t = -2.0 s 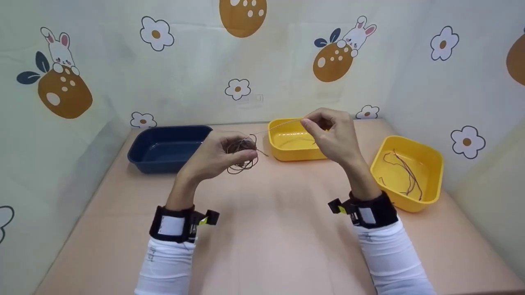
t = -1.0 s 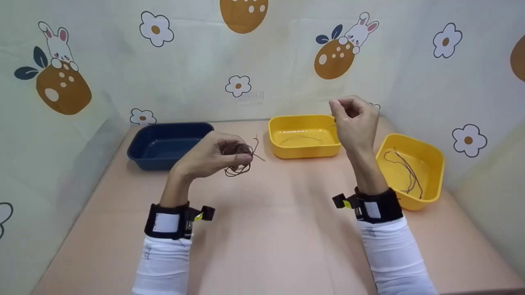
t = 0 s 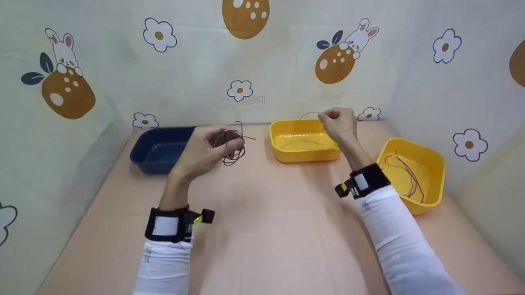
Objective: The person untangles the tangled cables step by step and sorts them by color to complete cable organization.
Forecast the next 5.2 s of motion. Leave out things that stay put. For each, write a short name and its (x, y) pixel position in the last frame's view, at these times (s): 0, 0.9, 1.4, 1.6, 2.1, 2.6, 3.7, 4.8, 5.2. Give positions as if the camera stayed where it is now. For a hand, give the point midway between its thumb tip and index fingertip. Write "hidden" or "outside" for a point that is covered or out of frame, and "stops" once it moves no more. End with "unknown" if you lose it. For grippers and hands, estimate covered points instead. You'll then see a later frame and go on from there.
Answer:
tangled cable bundle: (232, 146) (243, 145) (257, 144) (258, 145) (259, 145) (256, 146) (240, 155) (221, 129) (209, 124)
thin white cable: (309, 114) (299, 143) hidden hidden hidden hidden hidden hidden hidden
thin white cable: hidden hidden hidden hidden hidden (269, 141) (278, 126) (276, 120) (322, 107)
left hand: (239, 145) (250, 141) (260, 139) (261, 139) (263, 140) (261, 142) (248, 158) (225, 123) (215, 120)
right hand: (317, 119) (312, 127) (271, 140) (266, 143) (265, 147) (269, 145) (299, 124) (307, 128) (325, 114)

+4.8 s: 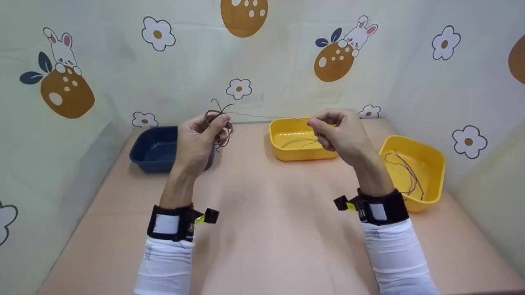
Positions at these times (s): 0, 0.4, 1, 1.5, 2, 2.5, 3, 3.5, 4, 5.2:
tangled cable bundle: (220, 127) (208, 123) (220, 128) (228, 131) (243, 134) (253, 139) (249, 140) (242, 140) (238, 150) (224, 144)
thin white cable: (275, 118) (321, 105) (309, 125) (309, 139) hidden hidden hidden hidden hidden hidden
thin white cable: hidden hidden hidden hidden hidden hidden hidden (264, 130) (277, 124) (325, 104)
left hand: (224, 121) (214, 118) (227, 122) (234, 126) (248, 129) (258, 132) (255, 133) (248, 134) (246, 147) (231, 144)
right hand: (306, 126) (325, 112) (317, 121) (312, 123) (283, 126) (263, 140) (272, 136) (273, 140) (294, 127) (332, 110)

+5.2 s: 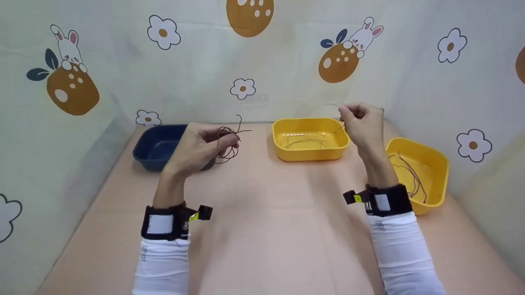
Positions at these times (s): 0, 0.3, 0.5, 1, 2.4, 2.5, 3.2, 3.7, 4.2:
tangled cable bundle: (228, 143) (229, 142) (231, 142) (234, 143) (260, 161) (262, 163) (278, 143) (280, 147) (282, 147)
thin white cable: (330, 105) (325, 107) (319, 115) (313, 137) hidden hidden hidden hidden hidden
left hand: (235, 144) (235, 141) (238, 140) (243, 141) (267, 150) (269, 153) (268, 146) (267, 144) (260, 136)
right hand: (336, 111) (333, 115) (326, 121) (326, 127) (258, 149) (258, 153) (275, 133) (270, 137) (270, 144)

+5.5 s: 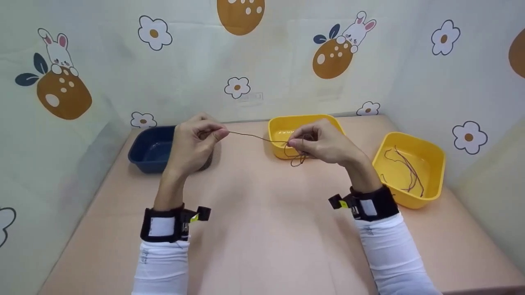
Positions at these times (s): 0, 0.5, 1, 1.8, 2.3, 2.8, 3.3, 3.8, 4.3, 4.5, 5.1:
tangled cable bundle: (298, 152) (300, 141) (299, 143) (297, 145) (293, 144) (289, 133) (288, 136) (293, 144) (304, 145) (303, 144) (296, 151)
thin brown cable: (250, 135) (254, 131) (243, 141) (174, 130) hidden hidden hidden hidden hidden hidden hidden
thin brown cable: hidden hidden hidden hidden hidden hidden (274, 121) (270, 123) (272, 129) (268, 128) (255, 128)
left hand: (226, 136) (234, 144) (218, 136) (154, 129) (197, 127) (269, 136) (264, 132) (262, 130) (259, 138) (254, 137) (239, 138)
right hand: (285, 147) (291, 137) (291, 141) (289, 141) (284, 139) (284, 127) (280, 132) (284, 133) (290, 127) (291, 126) (284, 140)

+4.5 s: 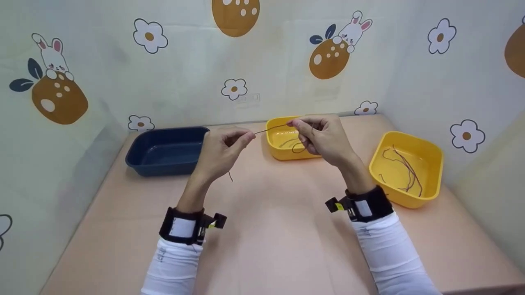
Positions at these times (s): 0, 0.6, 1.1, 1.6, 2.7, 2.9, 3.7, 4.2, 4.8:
thin brown cable: (264, 130) (252, 130) (210, 124) (178, 118) hidden hidden hidden hidden hidden
thin brown cable: hidden hidden (291, 154) (291, 155) (288, 142) (290, 141) (267, 133) (269, 135) (273, 133)
left hand: (251, 139) (236, 140) (196, 127) (164, 120) (270, 144) (281, 148) (258, 130) (262, 136) (253, 144)
right hand: (287, 128) (281, 141) (280, 143) (280, 145) (283, 129) (283, 128) (273, 146) (273, 147) (289, 137)

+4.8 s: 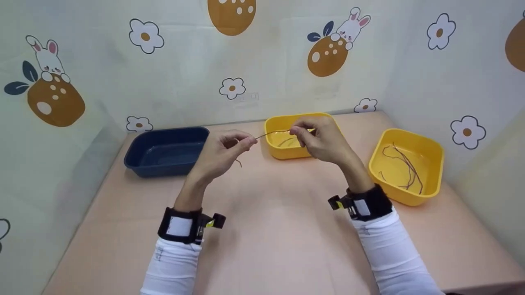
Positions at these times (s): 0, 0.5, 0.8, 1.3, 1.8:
thin brown cable: (272, 133) (264, 141) (249, 138) (208, 133) (182, 131)
left hand: (252, 144) (241, 145) (214, 143) (169, 140) (147, 141)
right hand: (288, 136) (284, 148) (277, 146) (241, 145) (213, 136)

